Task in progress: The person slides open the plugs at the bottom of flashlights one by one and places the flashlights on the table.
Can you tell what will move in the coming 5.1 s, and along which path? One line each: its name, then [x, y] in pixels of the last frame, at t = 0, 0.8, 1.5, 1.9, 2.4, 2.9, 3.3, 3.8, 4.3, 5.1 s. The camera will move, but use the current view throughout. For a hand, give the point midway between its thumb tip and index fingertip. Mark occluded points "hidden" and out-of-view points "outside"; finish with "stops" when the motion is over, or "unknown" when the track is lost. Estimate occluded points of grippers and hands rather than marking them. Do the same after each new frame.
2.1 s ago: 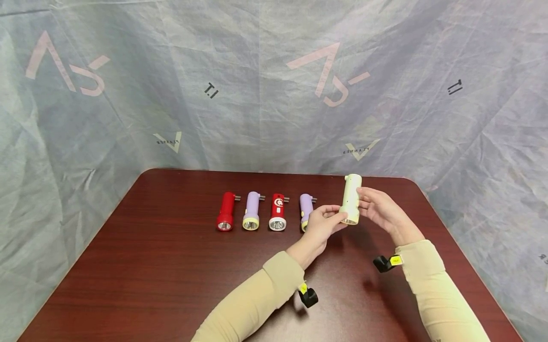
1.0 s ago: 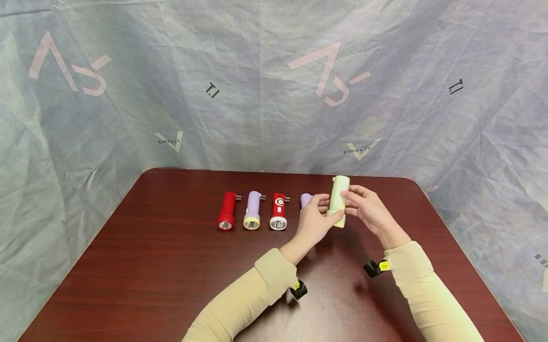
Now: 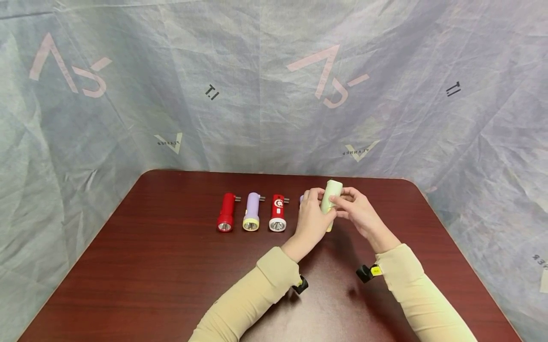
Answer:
pale green flashlight: [330, 203] [324, 206] [323, 212] [322, 214] [320, 216] [319, 217] [318, 217] stops
left hand: [331, 201] [325, 199] [323, 205] [322, 207] [319, 200] [319, 196] [319, 196] [318, 198] [317, 202] [317, 204]
right hand: [335, 195] [330, 195] [327, 196] [326, 198] [323, 199] [320, 202] [321, 203] stops

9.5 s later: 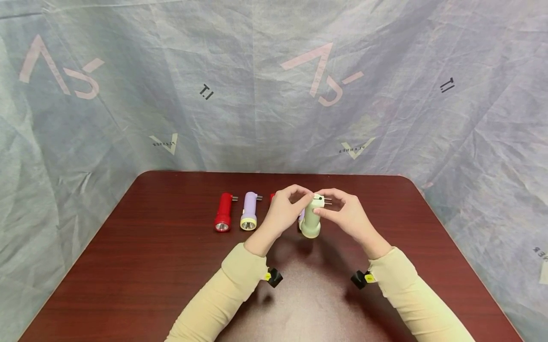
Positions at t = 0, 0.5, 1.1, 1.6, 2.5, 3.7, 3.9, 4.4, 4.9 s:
pale green flashlight: [313, 216] [313, 214] [314, 216] [314, 213] [316, 207] [319, 204] [320, 203] [319, 194] [323, 187]
left hand: [313, 195] [314, 197] [314, 202] [315, 198] [316, 191] [316, 206] [316, 206] [316, 196] [320, 189]
right hand: [316, 203] [318, 198] [319, 198] [319, 197] [320, 199] [324, 195] [324, 195] stops

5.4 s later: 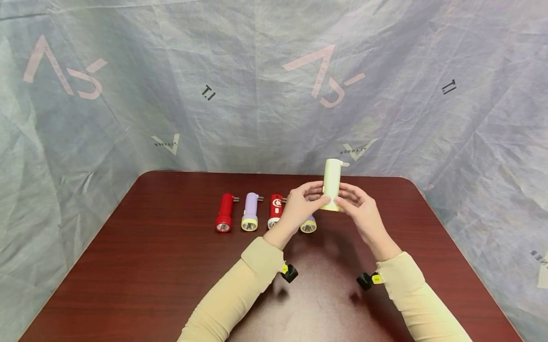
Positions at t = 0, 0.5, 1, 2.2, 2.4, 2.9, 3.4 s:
pale green flashlight: [331, 185] [335, 188] [337, 193] [337, 210] stops
left hand: [329, 190] [333, 193] [337, 197] [339, 215] [339, 217] stops
right hand: [338, 192] [343, 192] [345, 196] [344, 211] [343, 212] stops

